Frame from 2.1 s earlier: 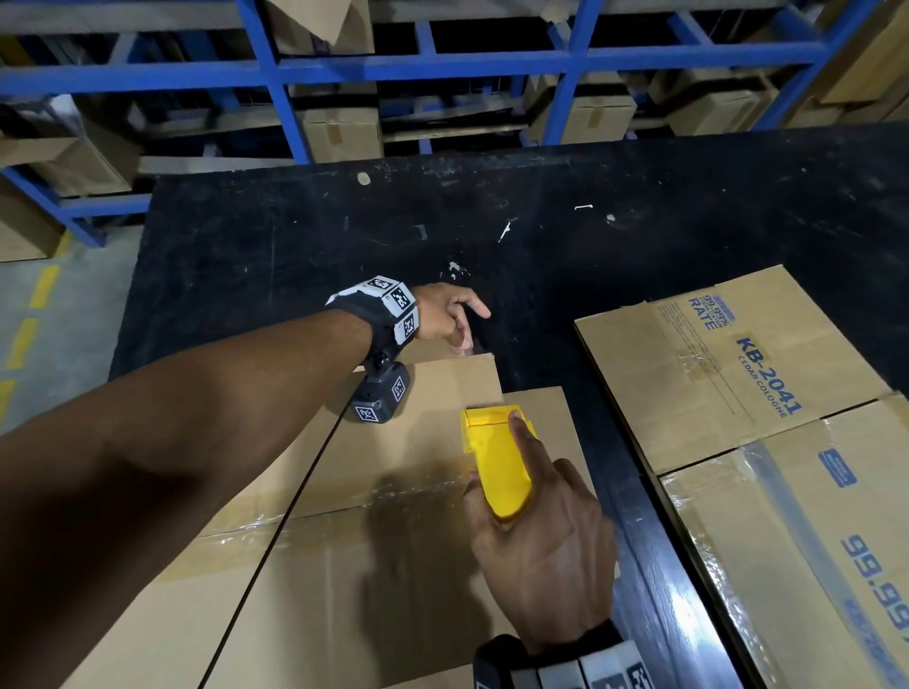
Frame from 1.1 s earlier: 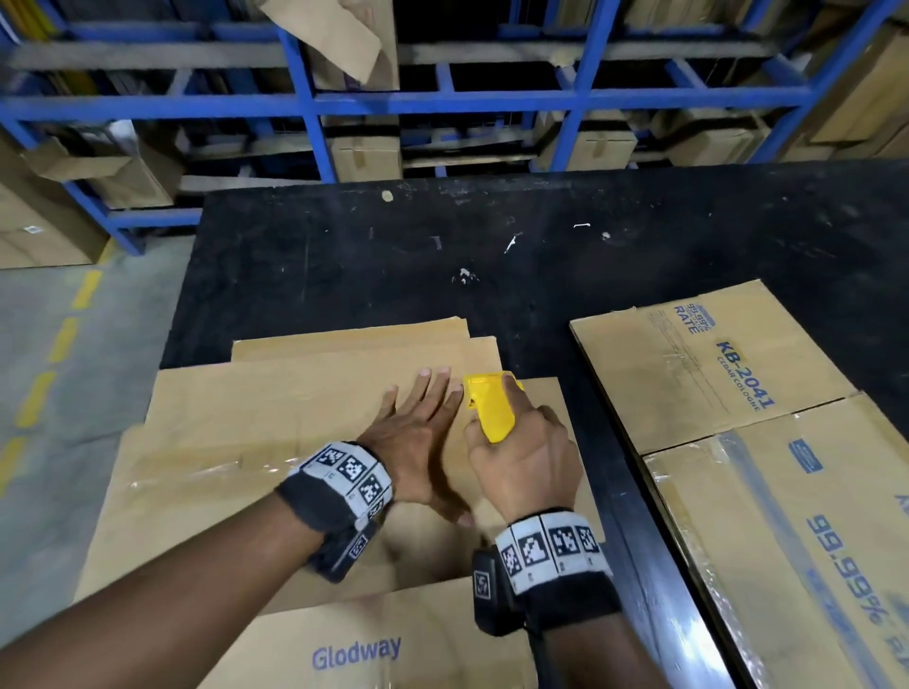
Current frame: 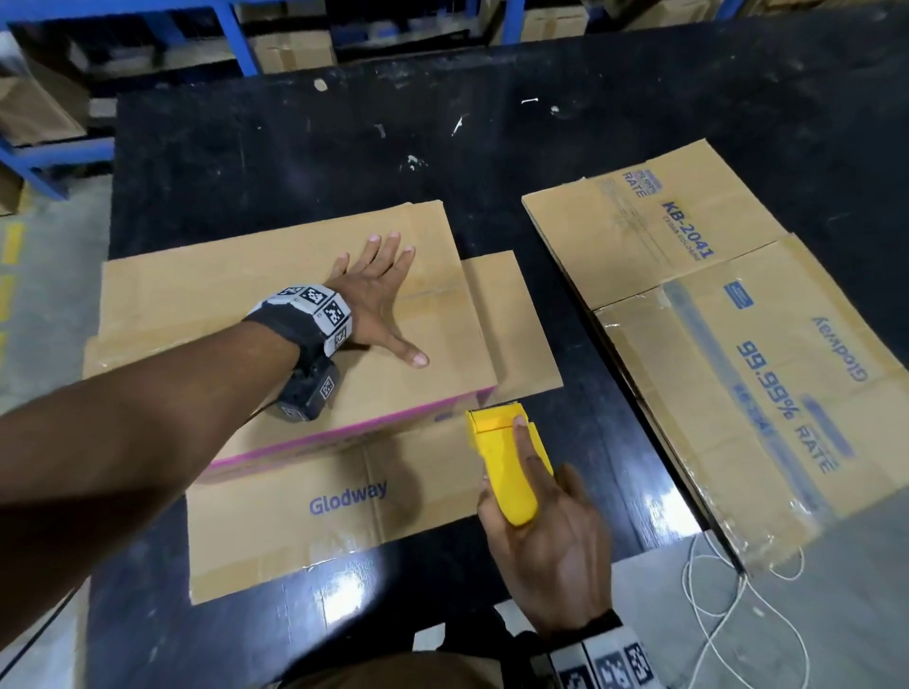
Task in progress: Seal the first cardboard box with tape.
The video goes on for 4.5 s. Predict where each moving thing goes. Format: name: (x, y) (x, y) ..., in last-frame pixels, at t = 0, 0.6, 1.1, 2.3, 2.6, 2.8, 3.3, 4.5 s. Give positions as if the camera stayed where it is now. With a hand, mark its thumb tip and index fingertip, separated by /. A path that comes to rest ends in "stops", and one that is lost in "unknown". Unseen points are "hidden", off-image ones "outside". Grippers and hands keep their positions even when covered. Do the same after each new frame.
yellow tape dispenser: (507, 459) (490, 448) (448, 430) (134, 433) (77, 427) (55, 416) (35, 371) (129, 382)
cardboard box with pink stripe: (313, 355) (309, 360) (286, 373) (292, 384) (259, 375) (261, 362) (272, 347) (355, 352)
left hand: (424, 365)/(409, 251) (426, 365)/(410, 249) (405, 350)/(384, 270) (69, 365)/(82, 350) (89, 341)/(104, 326) (83, 330)/(107, 305) (106, 275)/(116, 243) (191, 291)/(199, 271)
right hand: (491, 493)/(524, 414) (475, 470)/(502, 430) (425, 449)/(477, 393) (134, 473)/(142, 391) (63, 471)/(99, 388) (40, 458)/(84, 377) (12, 399)/(61, 317) (108, 412)/(140, 329)

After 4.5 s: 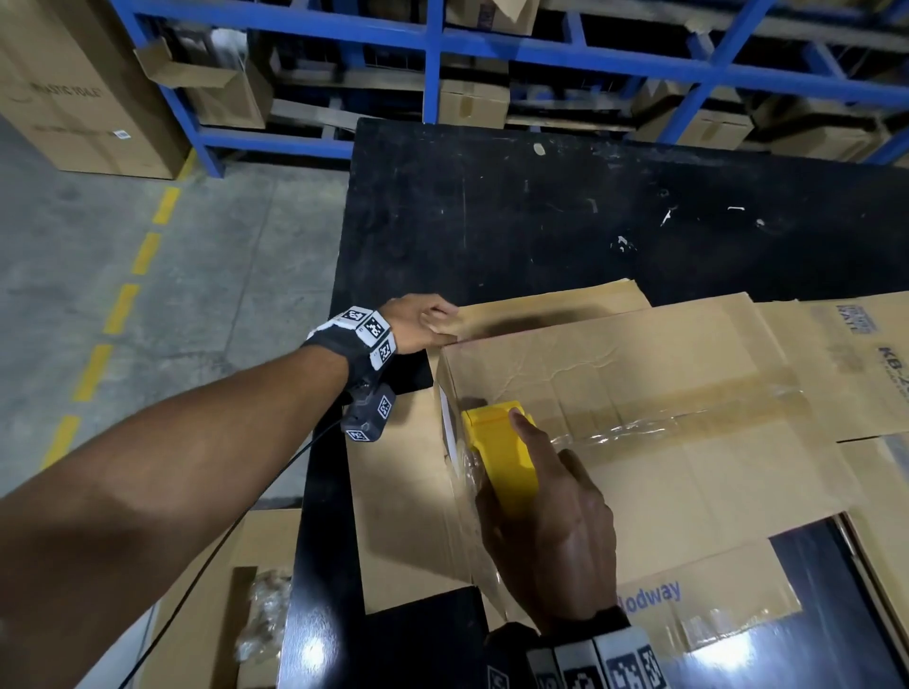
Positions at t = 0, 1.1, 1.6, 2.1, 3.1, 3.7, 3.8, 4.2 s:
yellow tape dispenser: (503, 457) hidden outside outside outside (864, 621) (861, 622) outside
cardboard box with pink stripe: (625, 448) (615, 458) (625, 466) (630, 485) (568, 468) (636, 476) (635, 478) (618, 457)
left hand: (466, 340)/(460, 317) (461, 344)/(466, 347) (454, 349)/(471, 340) (542, 622)/(581, 546) (706, 571)/(670, 463) (776, 548)/(767, 465) (780, 548)/(768, 465) (686, 461)/(640, 384)

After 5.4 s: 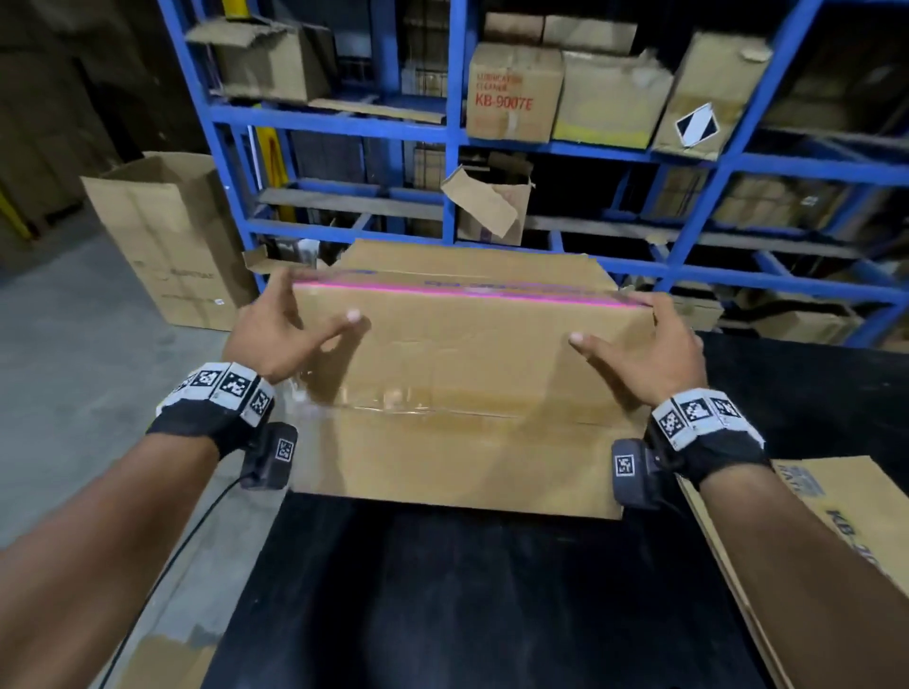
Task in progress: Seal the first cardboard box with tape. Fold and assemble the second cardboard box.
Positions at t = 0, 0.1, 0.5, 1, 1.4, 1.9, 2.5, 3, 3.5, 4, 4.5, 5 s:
cardboard box with pink stripe: (462, 386) (469, 372) (478, 438) (478, 447) (480, 453) (477, 478) (482, 465) (497, 364) (499, 349) (653, 453) stops
cardboard box with grey stripe: (838, 547) (838, 547) (838, 547) (838, 547) (838, 547) (838, 547) (838, 547) (838, 547) (838, 547) (838, 547) outside outside
left hand: (359, 311)/(321, 283) (346, 317)/(317, 292) (378, 468)/(326, 388) (361, 455)/(311, 365) (366, 492)/(303, 425) (355, 564)/(329, 521) (359, 536)/(340, 520) (412, 371)/(389, 367) (421, 401)/(384, 397) (606, 548)/(603, 541) (784, 641)/(726, 597) (797, 660)/(761, 595)
right hand: (577, 329)/(626, 301) (606, 332)/(645, 309) (565, 485)/(646, 415) (575, 494)/(666, 404) (584, 525)/(696, 468) (583, 583)/(630, 542) (583, 573)/(593, 542) (582, 397)/(604, 390) (580, 408)/(619, 405) (754, 625)/(779, 628) outside outside

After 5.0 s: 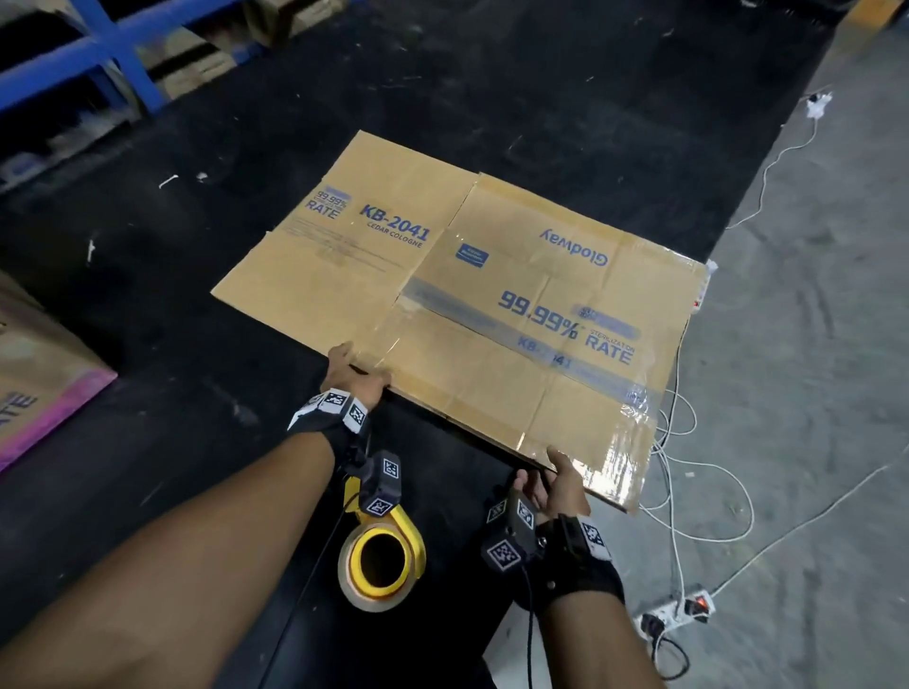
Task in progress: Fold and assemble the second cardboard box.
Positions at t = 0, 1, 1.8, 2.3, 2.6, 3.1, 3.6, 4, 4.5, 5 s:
cardboard box with grey stripe: (469, 291) (474, 288) (466, 287) (461, 292) (441, 276) (344, 390) outside outside outside outside
left hand: (390, 372)/(349, 345) (364, 343)/(414, 307) (312, 406)/(350, 320) (317, 344)/(348, 308) (279, 332)/(316, 293) outside unknown
right hand: (541, 452)/(530, 467) (505, 413)/(507, 379) (549, 416)/(517, 352) (531, 419)/(524, 352) (560, 425)/(551, 330) (691, 576)/(585, 494) outside outside outside/(172, 668) (194, 631)/(241, 551)

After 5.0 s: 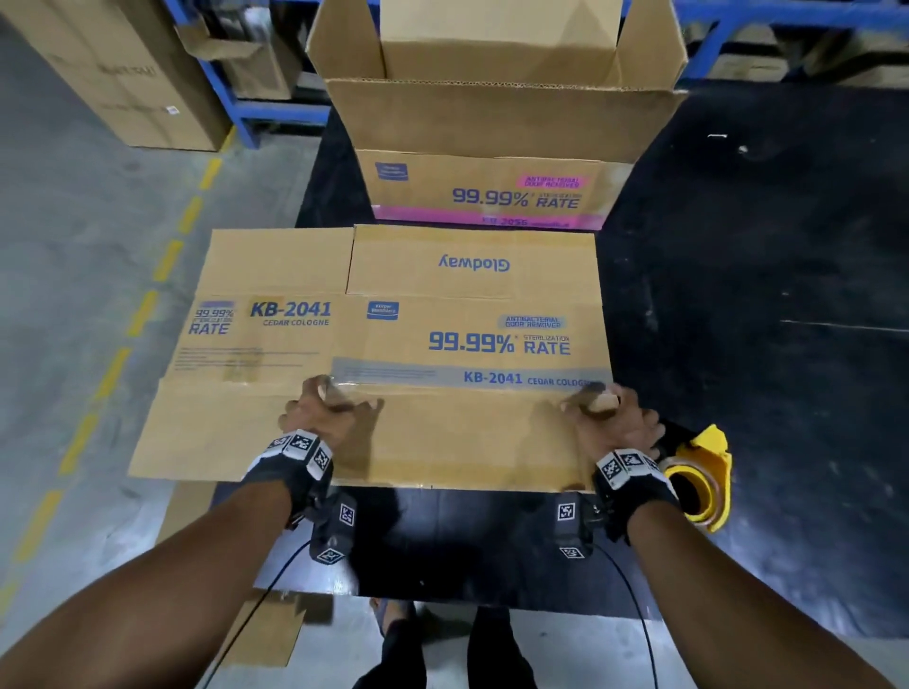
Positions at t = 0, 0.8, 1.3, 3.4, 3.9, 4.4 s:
cardboard box with grey stripe: (386, 355) (413, 280) (425, 285) hidden hidden (444, 298)
left hand: (373, 402)/(326, 384) (224, 286)/(164, 216) (264, 312)/(222, 251) unknown
right hand: (568, 401)/(612, 391) (617, 323)/(680, 286) (605, 332)/(666, 290) unknown

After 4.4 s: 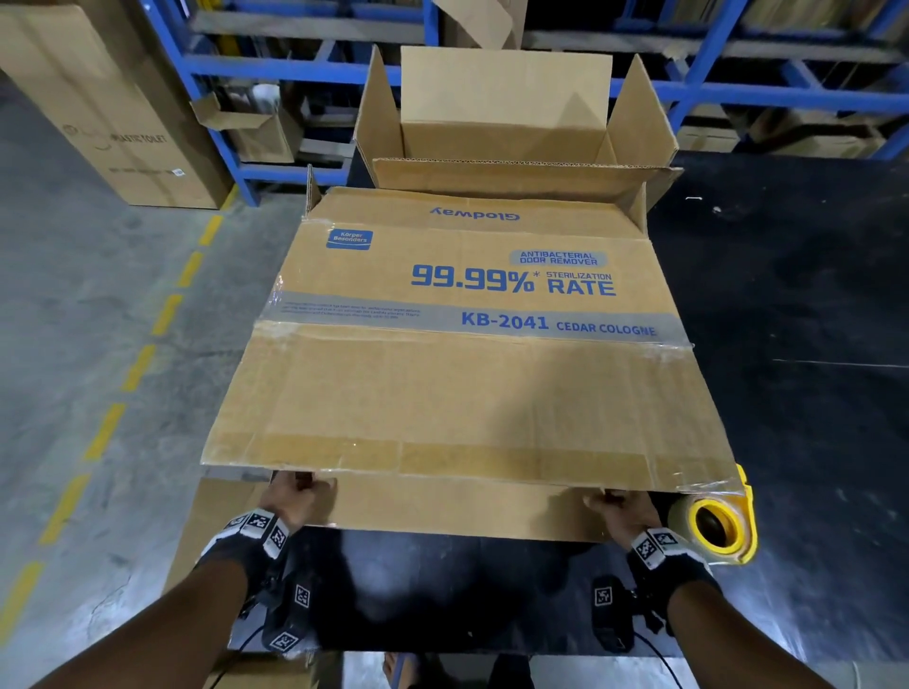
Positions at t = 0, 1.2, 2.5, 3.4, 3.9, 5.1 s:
cardboard box with grey stripe: (472, 348) (485, 268) (497, 324) (471, 314) (470, 329) (487, 441)
left hand: (328, 486)/(320, 484) (285, 315)/(299, 312) (300, 369)/(210, 276) (310, 349)/(295, 303) (309, 386)/(291, 332) (367, 461)/(347, 402)
right hand: (584, 498)/(604, 493) (677, 352)/(665, 353) (675, 371)/(790, 294) (630, 356)/(669, 293) (632, 391)/(680, 324) (620, 472)/(657, 407)

